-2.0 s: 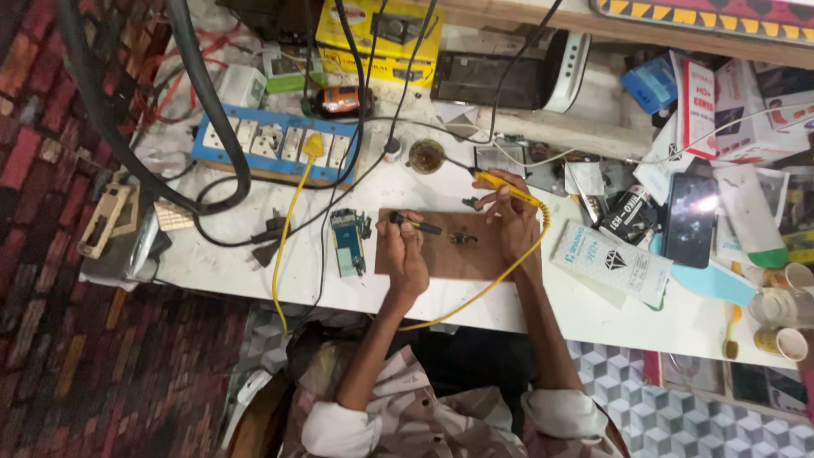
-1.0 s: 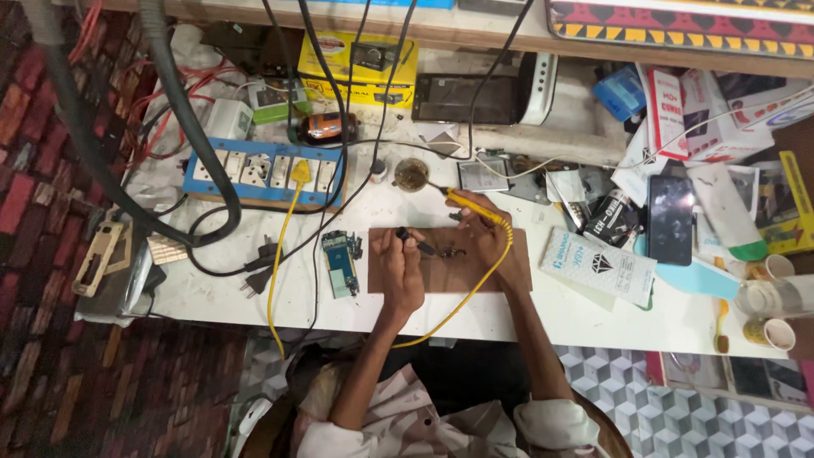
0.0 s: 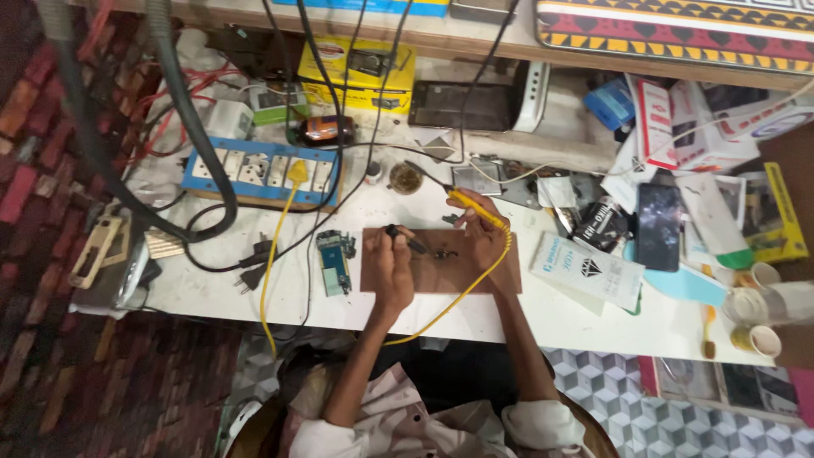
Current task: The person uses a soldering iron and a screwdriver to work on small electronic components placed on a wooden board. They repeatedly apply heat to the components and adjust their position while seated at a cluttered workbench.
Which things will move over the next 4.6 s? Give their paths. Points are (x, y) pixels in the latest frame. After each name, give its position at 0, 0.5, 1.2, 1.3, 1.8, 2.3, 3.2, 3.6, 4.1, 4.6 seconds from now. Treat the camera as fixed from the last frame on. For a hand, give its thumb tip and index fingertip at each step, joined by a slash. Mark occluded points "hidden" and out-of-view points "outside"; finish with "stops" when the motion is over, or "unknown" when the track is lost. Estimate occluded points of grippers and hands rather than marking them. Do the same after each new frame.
yellow soldering iron: (467, 201) (546, 249) (541, 250) (543, 248) (543, 249) (543, 249) (544, 243) (537, 247) stops
black and green screwdriver: (410, 240) (414, 232) (418, 230) (417, 225) (427, 227) (422, 228) (411, 227) (415, 228) stops
left hand: (400, 237)/(408, 236) (401, 226)/(412, 229) (404, 220)/(416, 224) (399, 219)/(412, 222) (416, 218)/(426, 223) (411, 218)/(421, 224) (400, 221)/(410, 223) (402, 222)/(414, 226) stops
right hand: (469, 208)/(461, 191) (590, 260)/(556, 252) (584, 249)/(553, 247) (582, 251)/(555, 246) (583, 253)/(553, 248) (583, 249)/(552, 248) (584, 246)/(555, 244) (574, 245)/(547, 247) stops

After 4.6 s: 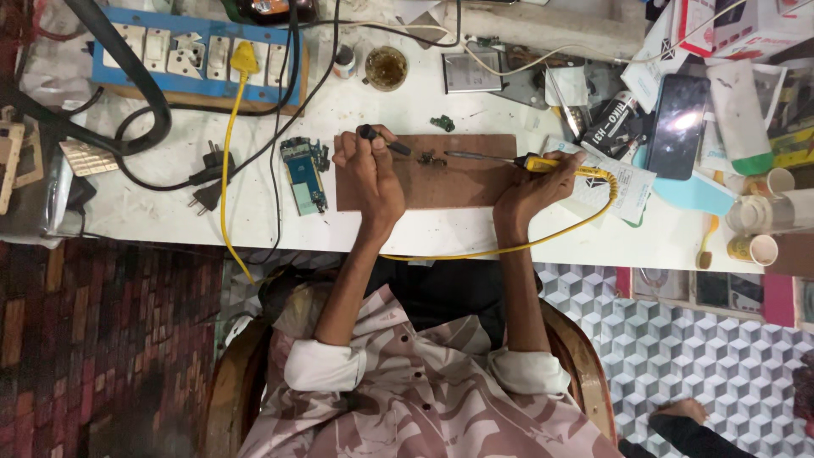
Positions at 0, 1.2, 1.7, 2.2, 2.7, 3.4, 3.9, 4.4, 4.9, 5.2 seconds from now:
yellow soldering iron: (535, 163) (524, 159) (520, 151) (486, 134) (464, 143) (484, 140) (487, 133) (488, 128) (490, 121) (492, 132)
right hand: (584, 160)/(550, 163) (563, 153)/(537, 159) (563, 131)/(533, 149) (487, 108)/(483, 132) (436, 147)/(453, 138) (477, 140)/(476, 136) (460, 136)/(481, 127) (459, 127)/(484, 131) stops

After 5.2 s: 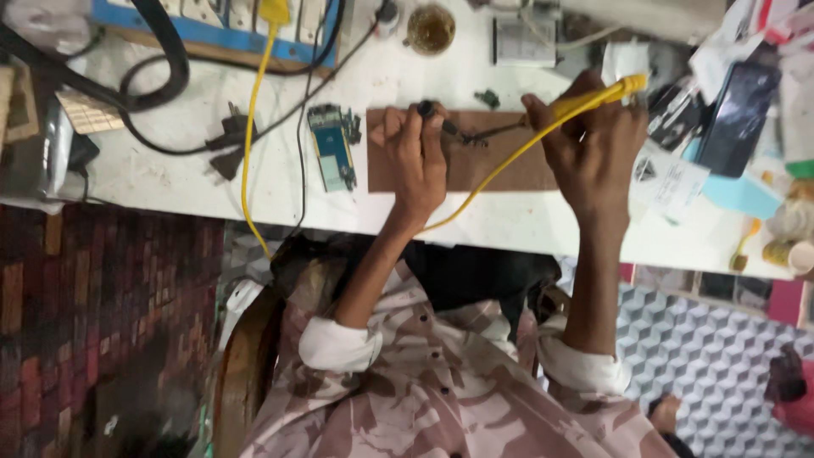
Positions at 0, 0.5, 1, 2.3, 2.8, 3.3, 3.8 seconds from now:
yellow soldering iron: (560, 109) (554, 129) (546, 108) (517, 57) (513, 63) (515, 69) (514, 76)
black and green screwdriver: (445, 123) (442, 117) (443, 118) (415, 131) (427, 160) (420, 138) (413, 116)
left hand: (437, 113)/(443, 112) (436, 111)/(440, 107) (438, 113)/(442, 109) (401, 134)/(413, 123) (384, 186)/(430, 169) (438, 174)/(459, 142) (445, 155)/(458, 135)
right hand: (519, 96)/(553, 105) (530, 123)/(530, 127) (529, 106)/(540, 104) (518, 64)/(519, 47) (509, 70)/(511, 51) (511, 75)/(512, 57) (511, 79)/(510, 62)

